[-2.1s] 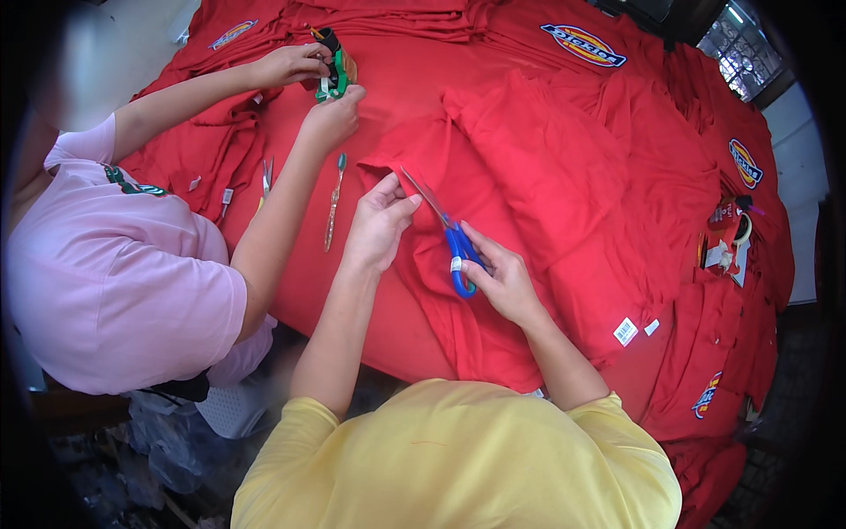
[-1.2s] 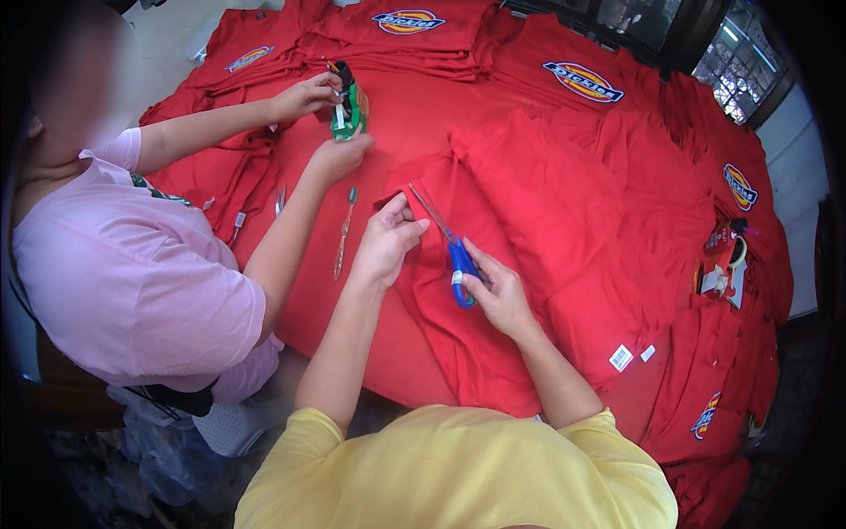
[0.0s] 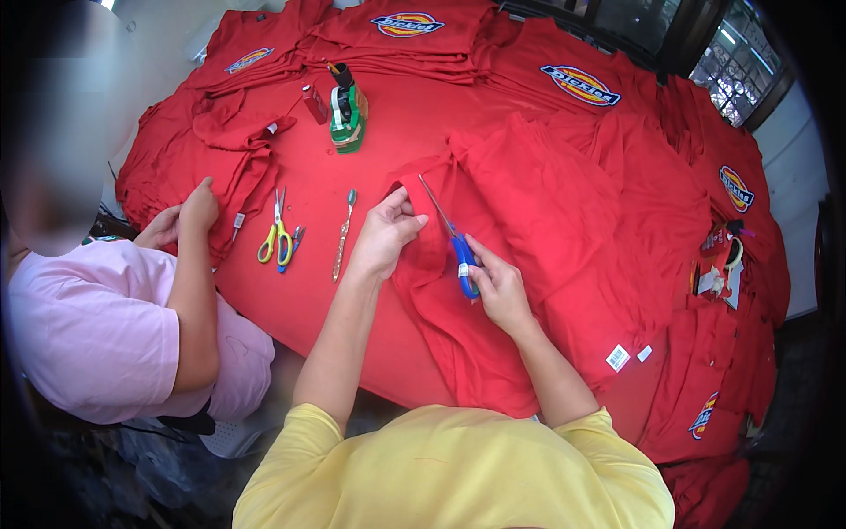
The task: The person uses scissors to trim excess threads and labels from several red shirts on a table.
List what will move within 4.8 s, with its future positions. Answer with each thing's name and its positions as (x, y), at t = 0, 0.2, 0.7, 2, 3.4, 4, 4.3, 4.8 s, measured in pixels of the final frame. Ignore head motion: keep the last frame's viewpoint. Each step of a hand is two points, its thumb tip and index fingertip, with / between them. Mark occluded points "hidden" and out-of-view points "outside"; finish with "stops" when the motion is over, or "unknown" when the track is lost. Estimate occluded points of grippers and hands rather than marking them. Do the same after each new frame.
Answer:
blue-handled scissors: (457, 241) (457, 240) (462, 242) (464, 236) (462, 240) (465, 238) (462, 237) (489, 269)
left hand: (423, 219)/(424, 190) (429, 223)/(427, 191) (410, 186)/(410, 180) (428, 195)/(429, 183) (430, 197)/(431, 181) (436, 202)/(436, 188) (436, 207)/(434, 189) (368, 173)/(360, 164)
right hand: (467, 270)/(467, 239) (472, 268)/(472, 234) (474, 272)/(479, 235) (476, 265)/(475, 234) (472, 271)/(478, 235) (476, 269)/(476, 237) (473, 264)/(474, 233) (499, 304)/(494, 268)

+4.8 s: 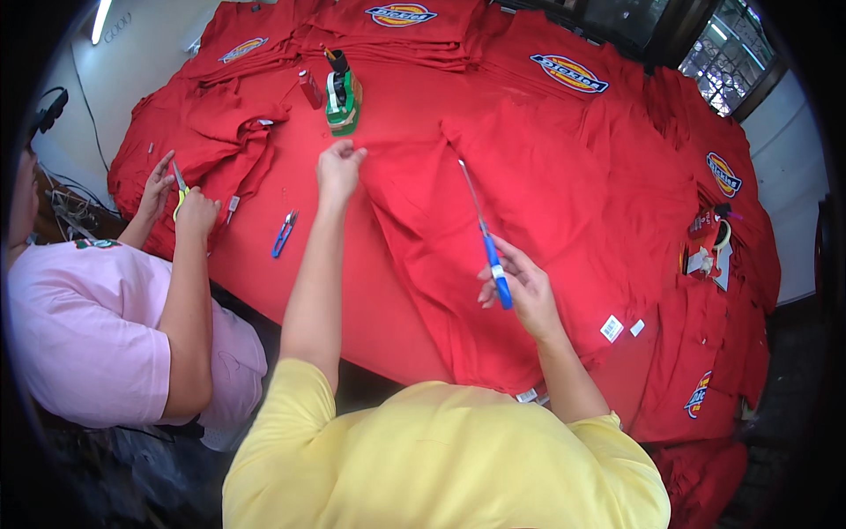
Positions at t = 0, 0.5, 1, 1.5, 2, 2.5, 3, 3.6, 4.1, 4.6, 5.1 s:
blue-handled scissors: (488, 241) (497, 325) (500, 270) (485, 234) (477, 319) (482, 383) (541, 395) (610, 355) (604, 290) (608, 256) (606, 253)
red shirt: (456, 264) (468, 263) (464, 252) (464, 252) (476, 256) (480, 266) (468, 256) (502, 245) (546, 225) (552, 220) (563, 234)
left hand: (371, 152)/(362, 144) (400, 187)/(401, 180) (350, 267)/(350, 264) (369, 189)/(368, 175) (395, 157)/(386, 148) (401, 178)/(390, 157) (387, 130)/(376, 124) (418, 71)/(422, 69) (532, 199)/(526, 166) (539, 161)/(515, 132) (505, 292)/(499, 254)
right hand: (498, 274)/(492, 240) (495, 355)/(511, 318) (503, 306)/(515, 269) (500, 256)/(499, 227) (489, 341)/(490, 314) (485, 410)/(501, 380) (522, 418)/(551, 392) (596, 365)/(619, 337) (597, 315)/(625, 291) (597, 284)/(625, 262) (595, 278)/(622, 257)

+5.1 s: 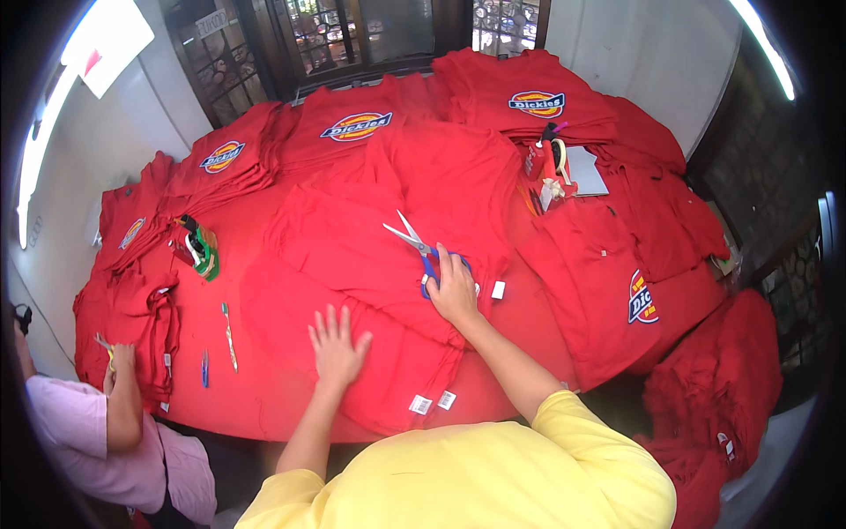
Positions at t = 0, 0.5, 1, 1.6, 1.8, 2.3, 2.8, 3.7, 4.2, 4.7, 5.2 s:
blue-handled scissors: (427, 253) (377, 347) (412, 419) (425, 392) (406, 397) (437, 386) (407, 421) (433, 426) (419, 427) stops
left hand: (367, 336)/(346, 310) (413, 436)/(415, 420) (364, 406)/(355, 417) (366, 421)/(356, 418) (371, 422)/(369, 428) (345, 355)/(354, 348) (356, 380)/(362, 375) (364, 397)/(368, 388) (366, 404)/(367, 389) (370, 403)/(370, 387) (377, 410)/(371, 387)
right hand: (433, 278)/(444, 246) (409, 363)/(392, 329) (437, 427)/(417, 406) (434, 413)/(427, 383) (419, 417)/(411, 389) (439, 416)/(442, 381) (419, 449)/(421, 412) (445, 454)/(445, 419) (439, 452)/(433, 417) stops

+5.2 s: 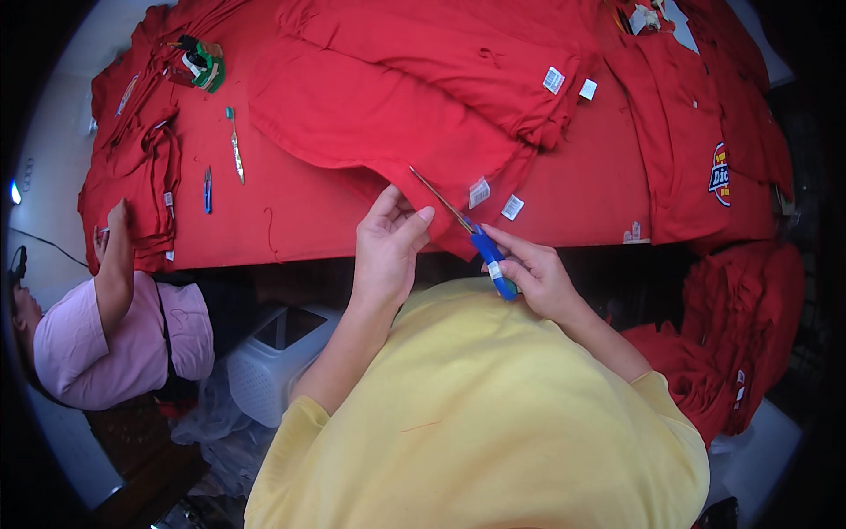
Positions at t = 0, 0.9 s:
blue-handled scissors: (476, 235) (459, 233)
right hand: (498, 269)/(486, 231) (481, 263)/(473, 217)

